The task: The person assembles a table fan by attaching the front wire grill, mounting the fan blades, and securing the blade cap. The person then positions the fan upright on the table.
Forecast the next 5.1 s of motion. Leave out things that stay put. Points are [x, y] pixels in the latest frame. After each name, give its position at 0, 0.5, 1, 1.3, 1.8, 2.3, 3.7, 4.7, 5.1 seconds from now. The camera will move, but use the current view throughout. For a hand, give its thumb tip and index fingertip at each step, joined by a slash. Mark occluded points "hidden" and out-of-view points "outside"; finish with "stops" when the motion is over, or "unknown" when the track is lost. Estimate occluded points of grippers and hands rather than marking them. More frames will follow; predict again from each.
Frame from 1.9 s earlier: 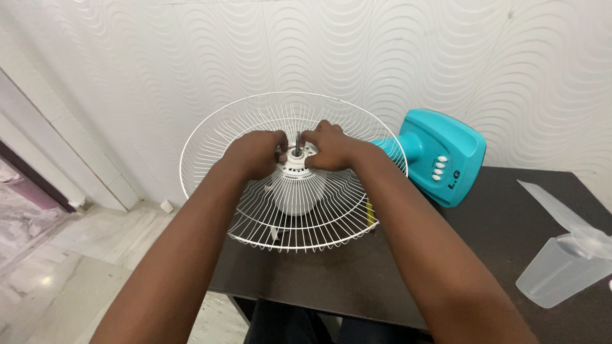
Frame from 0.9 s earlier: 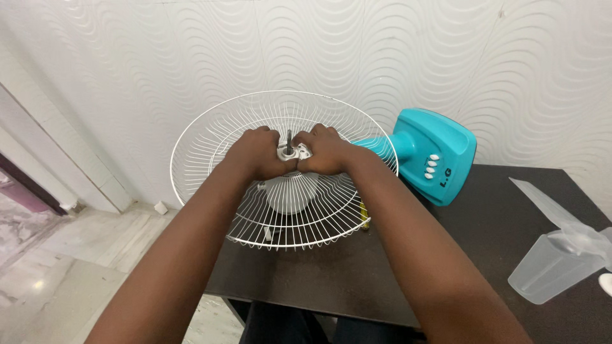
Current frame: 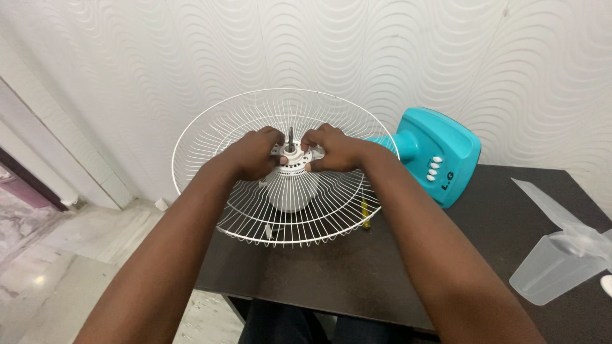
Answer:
left hand: [286, 162]/[281, 143] [286, 162]/[281, 144] [285, 164]/[277, 149] [283, 163]/[279, 146] [283, 165]/[280, 153] [280, 164]/[278, 150] [386, 232]/[351, 188] [382, 254]/[386, 239] [388, 253]/[387, 245]
right hand: [309, 173]/[304, 152] [309, 173]/[306, 151] [307, 173]/[295, 143] [302, 171]/[288, 141] [304, 173]/[288, 139] [303, 171]/[291, 143] [347, 180]/[347, 172] [413, 181]/[406, 165] [400, 205]/[404, 213]

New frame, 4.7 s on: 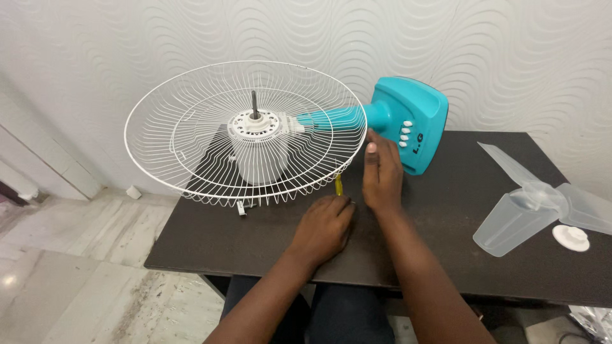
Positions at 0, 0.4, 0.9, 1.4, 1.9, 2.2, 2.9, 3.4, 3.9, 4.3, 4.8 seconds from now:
translucent three-blade fan rotor: [540, 197] [540, 197] [540, 197] [540, 197] [540, 197] [538, 196] [537, 196] [520, 174] [510, 143] [490, 149] [424, 126]
left hand: [349, 219]/[352, 204] [357, 218]/[355, 212] [378, 209]/[379, 203] [398, 209]/[397, 204] [409, 218]/[411, 214] [409, 217]/[411, 214] [412, 216]/[411, 215] [411, 217]/[411, 214] [412, 217]/[410, 215] [419, 202]/[418, 198] [419, 204]/[416, 199]
right hand: [373, 145]/[368, 131] [367, 172]/[371, 180] [390, 191]/[391, 188] [436, 187]/[439, 183] [447, 196]/[473, 189] [446, 205]/[477, 199] [467, 212]/[508, 200] [478, 197]/[506, 192] [474, 193]/[498, 181] [458, 205]/[480, 194] [429, 198]/[434, 191]

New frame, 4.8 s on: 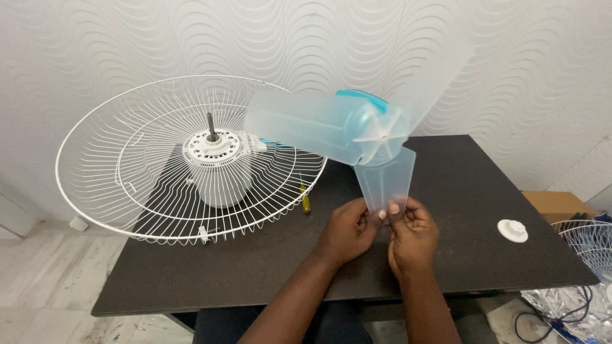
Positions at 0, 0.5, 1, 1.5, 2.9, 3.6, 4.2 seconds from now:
translucent three-blade fan rotor: [382, 135] [305, 144] [274, 139] [250, 118] [197, 115] [197, 105] [196, 96]
left hand: [382, 213]/[379, 208] [371, 207]/[367, 209] [351, 183]/[354, 194] [342, 173]/[331, 189] [209, 179]/[204, 159] [211, 176]/[203, 150] [213, 181]/[202, 146]
right hand: [391, 205]/[396, 198] [377, 192]/[375, 186] [371, 169]/[368, 165] [358, 140]/[356, 138] [292, 109]/[293, 109] stops

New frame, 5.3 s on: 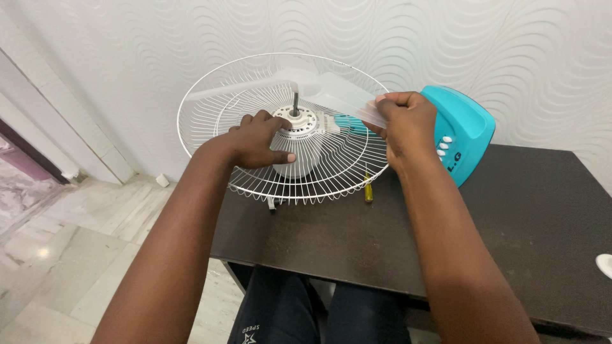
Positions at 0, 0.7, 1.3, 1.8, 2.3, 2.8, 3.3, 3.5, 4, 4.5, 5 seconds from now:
translucent three-blade fan rotor: [297, 79] [298, 96] stops
left hand: [294, 161]/[288, 128] [279, 153]/[279, 127] [271, 124]/[264, 120] [255, 111]/[249, 118] [255, 104]/[251, 104] [284, 125]/[257, 116] [303, 166]/[274, 126] [303, 167]/[274, 126] [302, 172]/[271, 133] [303, 170]/[269, 125] [301, 167]/[274, 123]
right hand: [379, 99]/[381, 98] [343, 106]/[347, 106] [332, 145]/[332, 106] [338, 140]/[336, 109] [341, 138]/[340, 111] [338, 115]/[343, 99] [345, 122]/[345, 101] [353, 119]/[349, 104] [334, 140]/[339, 117] [337, 136]/[337, 117] [333, 142]/[336, 115]

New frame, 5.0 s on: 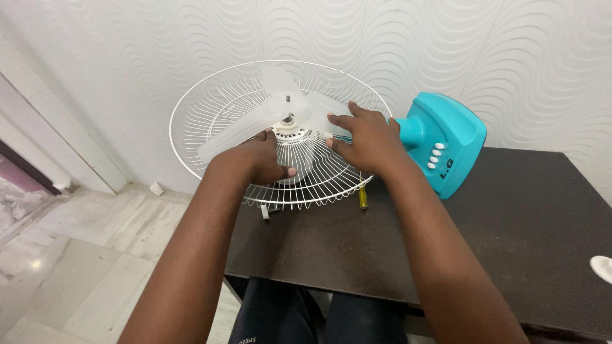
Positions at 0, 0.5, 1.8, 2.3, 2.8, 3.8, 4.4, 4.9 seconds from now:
white round blade cap: [602, 269] [602, 269] [602, 269] [602, 269] [602, 269] [602, 269] [506, 241] [445, 224]
left hand: [296, 172]/[269, 129] [292, 166]/[290, 145] [303, 178]/[288, 194] [401, 229]/[397, 221] [392, 228]/[389, 223] [459, 238]/[455, 235] [458, 236]/[452, 220] [438, 225]/[441, 216]
right hand: [327, 146]/[330, 119] [340, 132]/[345, 119] [398, 157]/[393, 153] [410, 176]/[402, 172] [404, 196]/[400, 198] [525, 231]/[578, 247] [487, 236]/[510, 227] [442, 220]/[455, 212]

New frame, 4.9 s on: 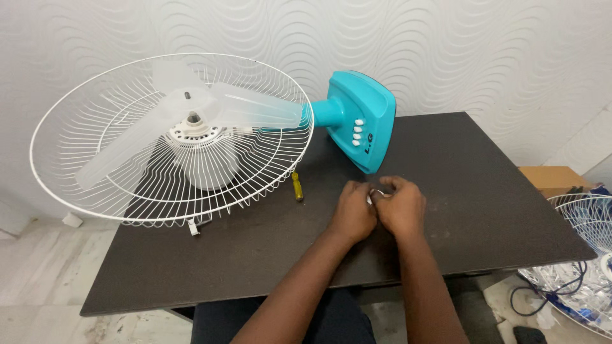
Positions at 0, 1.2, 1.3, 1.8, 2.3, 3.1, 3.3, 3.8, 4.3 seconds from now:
white round blade cap: [374, 196] [313, 135] [296, 133] [215, 126] [192, 119] [211, 130] [227, 169] [234, 171] [196, 92]
left hand: [372, 197]/[373, 188] [315, 147]/[305, 138] [292, 144]/[286, 131] [229, 134]/[219, 122] [179, 102]/[181, 90] [185, 120]/[167, 86] [187, 118]/[168, 86] [186, 117]/[169, 87] [186, 119]/[170, 91]
right hand: [374, 192]/[384, 182] [317, 132]/[305, 121] [294, 133]/[282, 122] [229, 126]/[214, 110] [206, 123]/[195, 107] [206, 113]/[207, 104] [208, 119]/[209, 111] [219, 164]/[209, 152] [182, 79]/[195, 74]

